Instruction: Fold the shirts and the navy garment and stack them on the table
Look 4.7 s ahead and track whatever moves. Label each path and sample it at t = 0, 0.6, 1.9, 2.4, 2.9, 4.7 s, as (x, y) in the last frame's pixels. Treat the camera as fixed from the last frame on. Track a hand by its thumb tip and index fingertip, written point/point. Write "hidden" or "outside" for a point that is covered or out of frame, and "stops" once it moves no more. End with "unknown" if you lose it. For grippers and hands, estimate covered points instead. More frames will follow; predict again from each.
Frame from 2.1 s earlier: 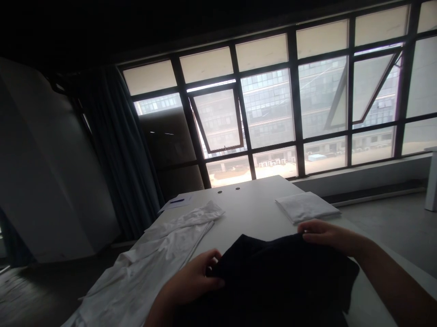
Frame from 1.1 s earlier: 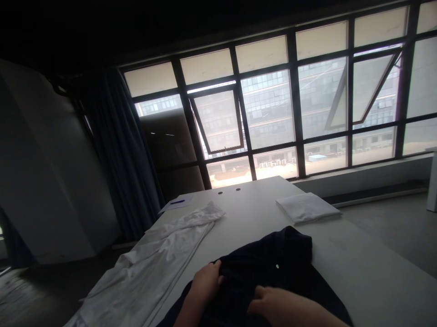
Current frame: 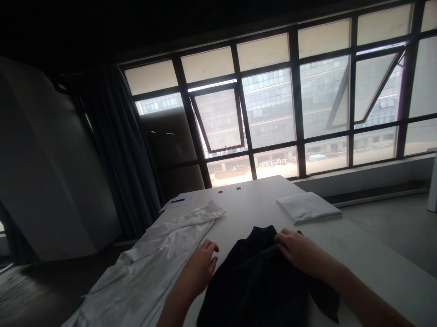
navy garment: (259, 280) (253, 270) (264, 281) (273, 287) (266, 288) (263, 289)
left hand: (214, 261)/(220, 255) (231, 275)/(226, 276) (201, 294)/(206, 275) (181, 284)/(181, 276) (194, 279)/(193, 267) (173, 289)/(176, 268)
right hand: (283, 249)/(276, 248) (285, 311)/(273, 307) (313, 254)/(305, 250) (333, 232)/(331, 228) (304, 247)/(305, 242) (311, 248)/(312, 246)

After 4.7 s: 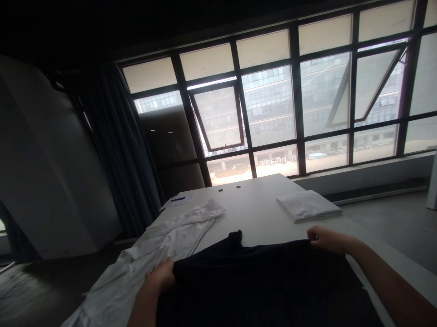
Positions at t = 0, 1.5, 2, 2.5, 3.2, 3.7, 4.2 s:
navy garment: (263, 286) (263, 288) (260, 275) (258, 273) (260, 270) stops
left hand: (174, 287)/(176, 266) (209, 249)/(208, 247) (216, 260)/(212, 239) (225, 274)/(215, 256) (239, 285)/(225, 258) (224, 268)/(226, 261) (243, 307)/(234, 278)
right hand: (312, 246)/(312, 244) (317, 229)/(312, 228) (295, 243)/(289, 223) (282, 256)/(283, 244) (273, 269)/(274, 252) (302, 246)/(300, 242) (328, 247)/(326, 244)

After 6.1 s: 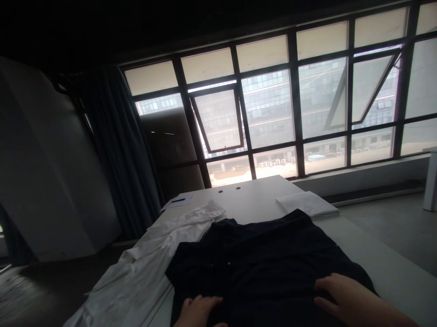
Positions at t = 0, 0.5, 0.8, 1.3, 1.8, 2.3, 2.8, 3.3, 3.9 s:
left hand: outside/(224, 299) (226, 295)/(224, 271) (226, 297)/(225, 273) (226, 296)/(225, 273) (229, 300)/(224, 273) (220, 292)/(213, 268) (248, 317)/(246, 278) (232, 313)/(223, 277) (226, 315)/(221, 276)

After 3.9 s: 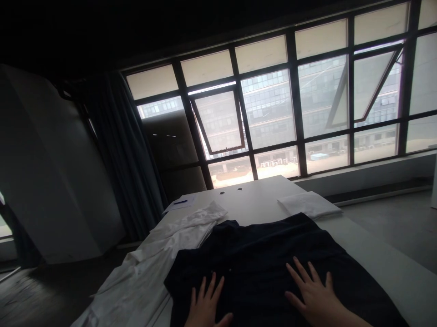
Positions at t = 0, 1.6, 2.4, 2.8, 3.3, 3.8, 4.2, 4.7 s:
left hand: (228, 317)/(223, 278) (200, 281)/(206, 286) (194, 321)/(191, 317) outside outside outside outside/(231, 298) (226, 311)/(228, 285)
right hand: (289, 294)/(286, 267) (216, 320)/(219, 320) (252, 318)/(244, 295) outside/(245, 321) (251, 307)/(250, 304) (250, 306)/(247, 309) outside/(237, 325) outside

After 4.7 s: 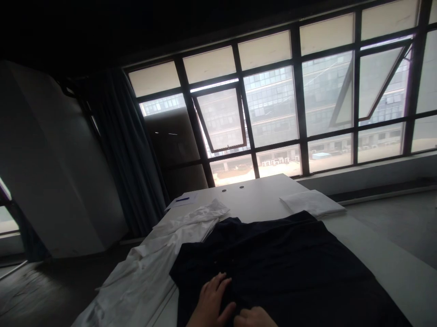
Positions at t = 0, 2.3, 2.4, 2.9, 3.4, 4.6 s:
left hand: (230, 306)/(231, 280) (226, 303)/(221, 283) (230, 289)/(224, 272) (232, 285)/(227, 262) (230, 295)/(227, 271) (221, 229)/(218, 230)
right hand: (226, 326)/(235, 326) (342, 284)/(333, 268) (343, 291)/(334, 272) (337, 281)/(330, 261) (338, 286)/(328, 259) (266, 232)/(264, 232)

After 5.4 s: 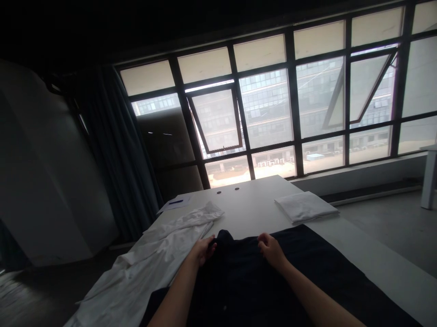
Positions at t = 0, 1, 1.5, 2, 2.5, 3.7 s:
left hand: (214, 231)/(214, 234) (203, 249)/(205, 245) (225, 257)/(218, 246) (223, 262)/(220, 247) (208, 266)/(202, 251) (215, 290)/(208, 270)
right hand: (260, 243)/(257, 242) (253, 255)/(249, 253) (231, 252)/(230, 242) (228, 261)/(229, 246) (297, 246)/(295, 233) (329, 272)/(324, 252)

